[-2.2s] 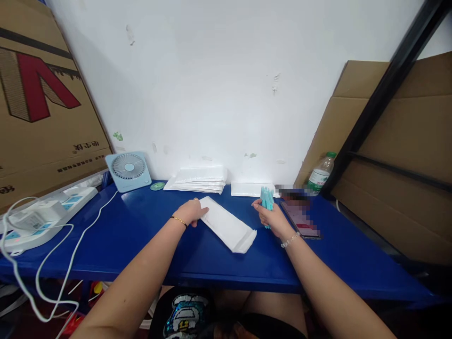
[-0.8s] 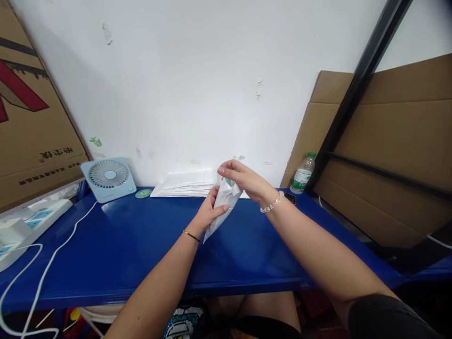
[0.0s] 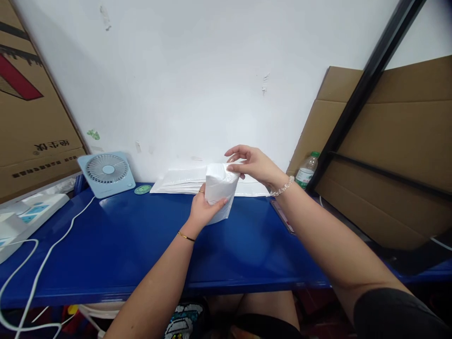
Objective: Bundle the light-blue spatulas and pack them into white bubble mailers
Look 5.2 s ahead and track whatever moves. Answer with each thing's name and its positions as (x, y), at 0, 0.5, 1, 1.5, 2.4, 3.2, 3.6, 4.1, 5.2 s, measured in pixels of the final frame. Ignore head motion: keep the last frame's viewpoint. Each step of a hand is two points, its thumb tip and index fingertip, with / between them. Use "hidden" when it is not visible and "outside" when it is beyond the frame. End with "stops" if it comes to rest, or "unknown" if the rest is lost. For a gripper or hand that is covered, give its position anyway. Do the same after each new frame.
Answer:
white bubble mailer: (220, 191) (221, 195) (247, 184) stops
white bubble mailer: (184, 176) (184, 176) (184, 176) (186, 175) (217, 177) (184, 154) (179, 217) (176, 215) (176, 215)
bundle of light-blue spatulas: hidden hidden hidden hidden hidden (248, 194) (245, 195) (238, 202) (227, 222)
left hand: (226, 202)/(215, 186) (226, 199)/(220, 189) (188, 188)/(189, 189) (195, 193)/(197, 194) (228, 173)/(219, 167) (200, 151)/(183, 137) (200, 230)/(199, 198) (240, 214)/(235, 215) (221, 206)/(221, 203)
right hand: (230, 169)/(226, 157) (225, 181)/(237, 183) (268, 179)/(269, 182) (211, 171)/(215, 173) (234, 196)/(229, 193) (256, 188)/(256, 192) (257, 184)/(256, 192) (238, 193)/(236, 192) (243, 208)/(243, 208)

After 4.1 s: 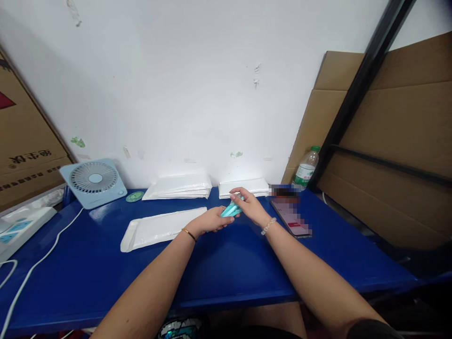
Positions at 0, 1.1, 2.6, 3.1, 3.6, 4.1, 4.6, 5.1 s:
bundle of light-blue spatulas: (232, 209) (218, 232) stops
left hand: (236, 220)/(231, 221) (217, 211)/(218, 208) (221, 224)/(218, 222) (216, 211)/(214, 208) (224, 217)/(220, 218) (221, 214)/(219, 213) (221, 215)/(220, 217) (215, 213)/(214, 212)
right hand: (233, 198)/(231, 196) (240, 213)/(240, 212) (238, 215)/(238, 215) (242, 212)/(242, 210) (236, 218)/(239, 216) (242, 228)/(243, 224) (243, 215)/(244, 216) (245, 212)/(247, 213)

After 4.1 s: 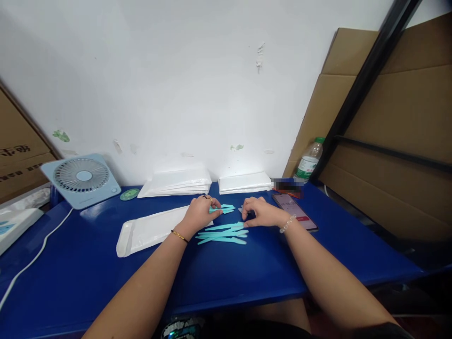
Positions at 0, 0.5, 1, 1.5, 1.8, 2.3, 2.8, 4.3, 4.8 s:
light-blue spatula: hidden hidden hidden hidden hidden (226, 243) (226, 243) (228, 234) (221, 215)
left hand: (222, 211)/(219, 209) (222, 212)/(221, 213) (215, 210)/(215, 208) (228, 231)/(224, 229) (227, 226)/(223, 228) (217, 209)/(216, 208) (227, 224)/(224, 225) (227, 237)/(224, 236) (223, 217)/(220, 220)
right hand: (244, 225)/(245, 220) (245, 211)/(246, 212) (247, 208)/(249, 208) (236, 226)/(236, 223) (236, 224)/(237, 223) (244, 209)/(245, 209) (238, 223)/(242, 222) (240, 230)/(240, 228) (238, 218)/(235, 211)

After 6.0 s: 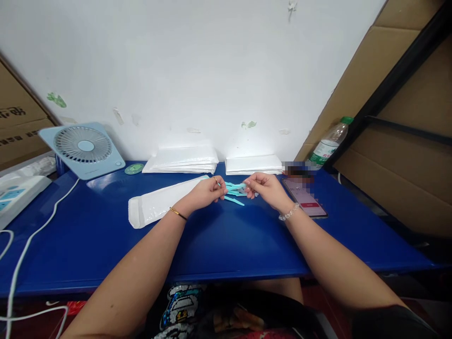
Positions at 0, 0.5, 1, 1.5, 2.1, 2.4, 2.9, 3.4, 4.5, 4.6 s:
light-blue spatula: (227, 187) (226, 189) (230, 202) (228, 213) stops
light-blue spatula: hidden hidden hidden hidden (224, 185) (228, 189) (233, 227) stops
left hand: (229, 192)/(225, 191) (227, 190)/(223, 190) (234, 208)/(228, 208) (223, 197)/(221, 197) (224, 191)/(221, 190) (227, 192)/(223, 192) (223, 194)/(223, 191) (222, 189)/(221, 190) (223, 184)/(222, 187) (223, 184)/(222, 187)
right hand: (247, 181)/(247, 186) (252, 182)/(251, 181) (246, 194)/(245, 195) (245, 191)/(246, 192) (252, 176)/(253, 182) (245, 181)/(246, 186) (254, 185)/(252, 187) (247, 190)/(248, 191) (249, 178)/(248, 176) (248, 179)/(247, 177)

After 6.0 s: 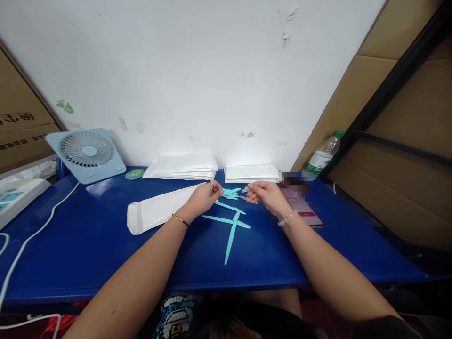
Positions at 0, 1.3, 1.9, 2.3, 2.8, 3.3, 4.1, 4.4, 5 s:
left hand: (222, 191)/(221, 194) (227, 195)/(225, 200) (225, 194)/(223, 198) (227, 197)/(226, 200) (226, 199)/(228, 195) (224, 192)/(222, 194) (228, 188)/(228, 195) (232, 193)/(230, 201) (222, 196)/(220, 199)
right hand: (248, 185)/(248, 191) (255, 191)/(251, 191) (250, 194)/(249, 189) (246, 198)/(245, 193) (254, 197)/(256, 198) (250, 192)/(248, 192) (250, 185)/(247, 184) (245, 192)/(240, 192) (247, 204)/(242, 204)

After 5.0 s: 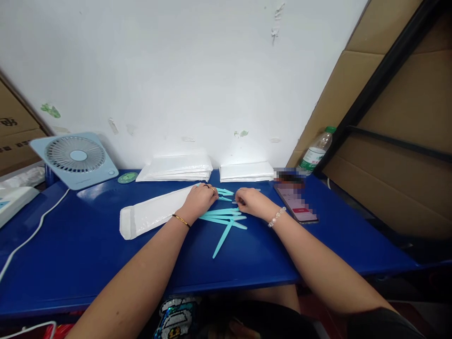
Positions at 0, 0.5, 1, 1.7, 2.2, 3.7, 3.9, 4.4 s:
right hand: (242, 203)/(237, 204) (245, 186)/(246, 185) (236, 198)/(238, 198) (243, 195)/(238, 191) (239, 188)/(240, 187) (247, 181)/(249, 185) (246, 181)/(247, 185) (237, 192)/(239, 195)

